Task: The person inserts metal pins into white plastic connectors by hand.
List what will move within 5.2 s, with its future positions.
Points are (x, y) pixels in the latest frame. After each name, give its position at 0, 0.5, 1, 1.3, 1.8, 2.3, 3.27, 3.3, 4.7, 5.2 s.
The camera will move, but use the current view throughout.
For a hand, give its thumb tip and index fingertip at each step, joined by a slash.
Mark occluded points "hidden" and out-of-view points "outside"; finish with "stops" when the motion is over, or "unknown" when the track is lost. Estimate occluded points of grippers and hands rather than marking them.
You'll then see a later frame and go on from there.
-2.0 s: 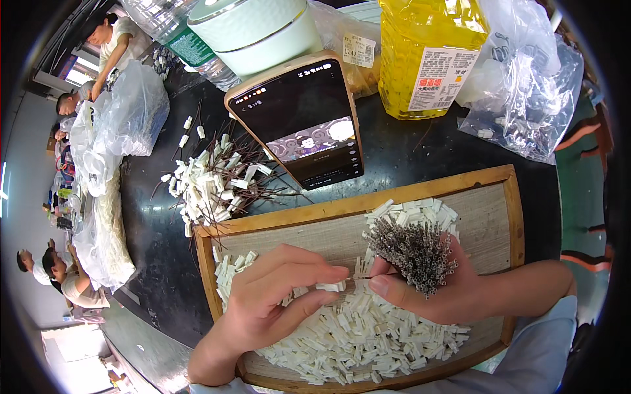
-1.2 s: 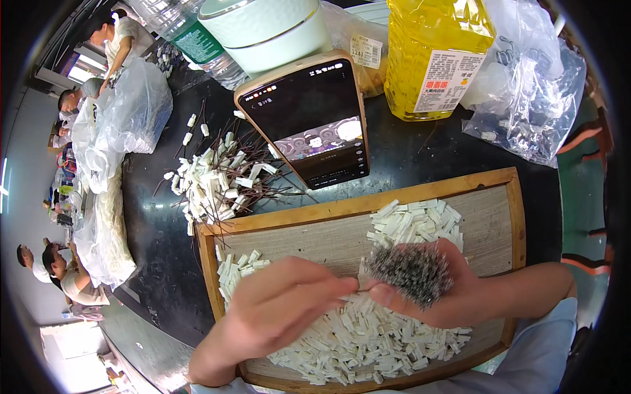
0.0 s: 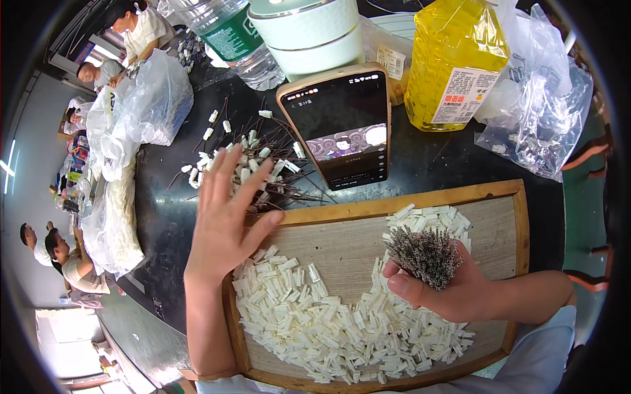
bundle of brown wires with metal pins: (424, 256) (461, 242) (431, 252) (429, 254) (433, 264) (437, 259) (428, 252) stops
white plastic connector: hidden hidden (286, 260) (306, 271) (350, 295) (275, 259) hidden hidden hidden hidden
left hand: (274, 209)/(264, 170) (234, 199)/(224, 176) (282, 260)/(278, 250) (307, 268)/(309, 255) (350, 303)/(359, 276) (272, 265)/(272, 241) (254, 249)/(256, 239) (258, 249)/(261, 239) (222, 214)/(212, 197) (300, 270)/(306, 255)
right hand: (393, 286)/(387, 276) (424, 257)/(417, 289) (399, 277)/(391, 285) (392, 284)/(381, 278) (392, 299)/(383, 287) (391, 293)/(383, 293) (394, 277)/(394, 291) (393, 278)/(393, 292) (397, 278)/(385, 273) (394, 281)/(387, 276)

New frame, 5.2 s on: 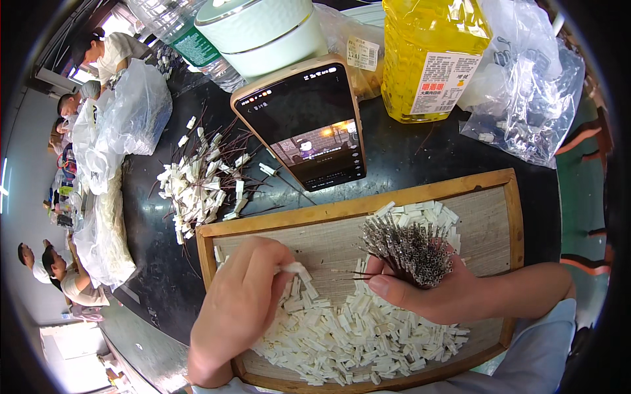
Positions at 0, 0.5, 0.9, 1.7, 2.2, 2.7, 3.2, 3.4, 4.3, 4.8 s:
bundle of brown wires with metal pins: (412, 252) (417, 255) (418, 258) (414, 246) (419, 259) (414, 277) (419, 253) (413, 245) (419, 262) (424, 263)
white plastic connector: (292, 268) (315, 282) (331, 287) hidden hidden hidden hidden hidden hidden hidden
left hand: (282, 273)/(285, 258) (315, 293)/(303, 274) (331, 298)/(329, 276) (280, 278)/(289, 262) (322, 291)/(324, 270) (347, 311)/(350, 296) (226, 236)/(222, 220) (270, 264)/(268, 255) (315, 289)/(323, 269) (314, 310)/(303, 290)
right hand: (375, 283)/(369, 277) (371, 291)/(367, 283) (372, 293)/(365, 284) (378, 278)/(370, 275) (373, 289)/(366, 281) (370, 304)/(367, 291) (371, 283)/(368, 278) (378, 270)/(373, 267) (374, 292)/(369, 273) (371, 295)/(368, 278)

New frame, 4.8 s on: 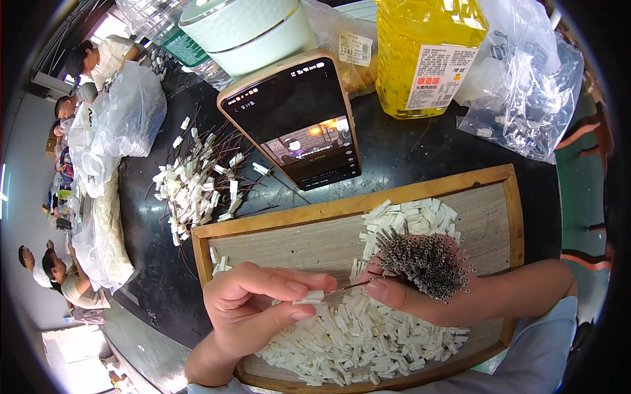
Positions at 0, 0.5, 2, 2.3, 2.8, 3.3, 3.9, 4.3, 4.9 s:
bundle of brown wires with metal pins: (422, 264) (413, 283) (407, 271) (415, 252) (418, 252) (423, 263) (409, 291) (403, 294) (401, 296)
white plastic connector: (309, 297) (330, 305) hidden hidden hidden hidden hidden hidden hidden
white plastic connector: hidden hidden hidden hidden hidden (312, 295) (329, 310) (348, 317) hidden
left hand: (308, 314)/(296, 295) (315, 312)/(306, 304) (331, 301)/(336, 278) (320, 292)/(317, 282) (322, 290)/(318, 281) (328, 309)/(320, 280) (337, 321)/(343, 295) (345, 329)/(340, 310) (343, 327)/(344, 311)
right hand: (367, 298)/(364, 280) (367, 311)/(361, 291) (367, 301)/(362, 281) (369, 288)/(365, 286) (370, 277)/(360, 272) (372, 296)/(367, 298) (369, 335)/(377, 334) (369, 321)/(371, 319) (372, 331)/(365, 315)

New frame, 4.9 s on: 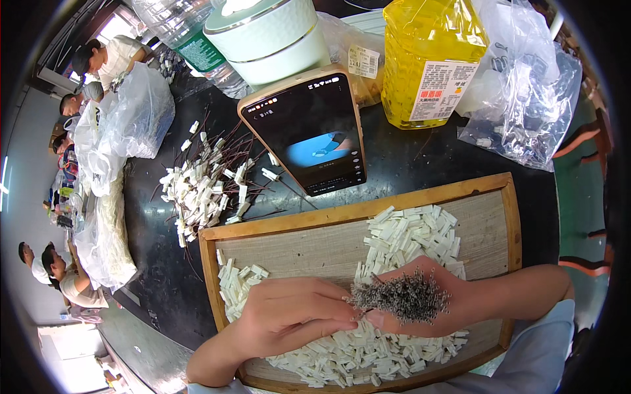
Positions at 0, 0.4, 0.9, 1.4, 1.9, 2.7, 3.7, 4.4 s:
bundle of brown wires with metal pins: (402, 296) (415, 264) (409, 256) (417, 264) (417, 271) (416, 281) (417, 255) (409, 261)
white plastic connector: hidden hidden (273, 266) (288, 277) (324, 296) (347, 305) hidden hidden
left hand: (347, 325)/(349, 310) (205, 235)/(196, 229) (276, 276)/(274, 261) (294, 284)/(296, 264) (324, 311)/(319, 294) (341, 319)/(337, 306) (230, 241)/(210, 222) (319, 288)/(320, 270)
right hand: (375, 329)/(368, 315) (372, 296)/(373, 300) (374, 283)/(368, 289) (375, 298)/(369, 291) (370, 306)/(365, 298) (370, 311)/(366, 299) (378, 278)/(366, 293) (371, 289)/(363, 278)

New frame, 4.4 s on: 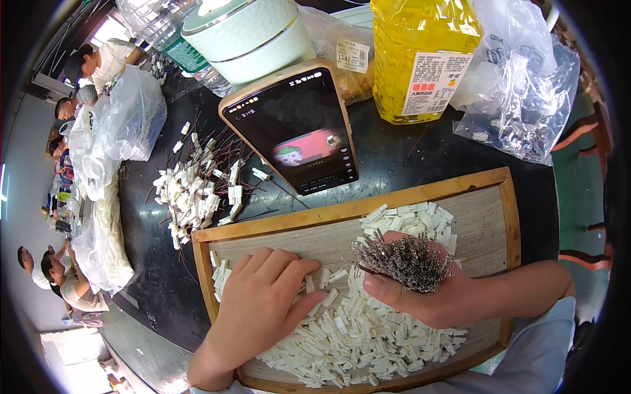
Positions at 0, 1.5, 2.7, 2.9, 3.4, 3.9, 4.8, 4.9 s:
bundle of brown wires with metal pins: (404, 260) (413, 272) (415, 254) (410, 249) (422, 254) stops
white plastic connector: hidden hidden hidden hidden (325, 282) (341, 293) (259, 260) hidden
left hand: (314, 287)/(314, 269) (318, 311)/(289, 297) (191, 236)/(182, 225) (321, 282)/(317, 257) (322, 292)/(333, 264) (331, 299)/(347, 277) (259, 262)/(252, 248) (202, 227)/(182, 213)
right hand: (366, 289)/(358, 277) (367, 304)/(364, 294) (369, 281)/(360, 271) (368, 286)/(363, 277) (371, 283)/(365, 274) (370, 289)/(369, 282) (368, 290)/(360, 277) (372, 278)/(368, 266)

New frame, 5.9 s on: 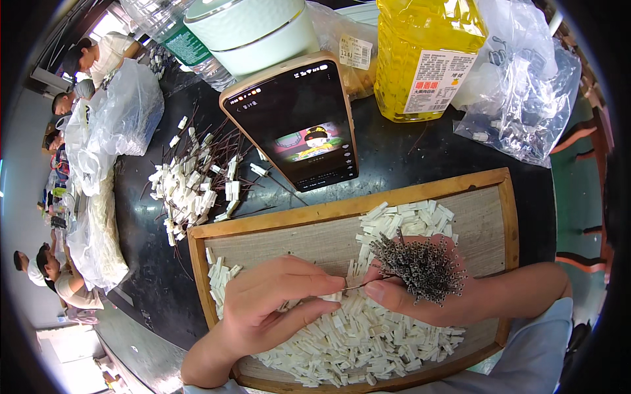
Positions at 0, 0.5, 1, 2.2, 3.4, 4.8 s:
bundle of brown wires with metal pins: (420, 268) (409, 286) (410, 251) (405, 255) (409, 266) (415, 263)
left hand: (327, 302)/(331, 286) (339, 311)/(354, 300) (240, 257)/(229, 247) (333, 300)/(333, 287) (328, 304)/(334, 287) (303, 285)/(305, 265)
right hand: (368, 297)/(369, 285) (373, 310)/(369, 293) (371, 276)/(370, 272) (370, 292)/(367, 284) (366, 300)/(358, 284) (366, 293)/(361, 280)

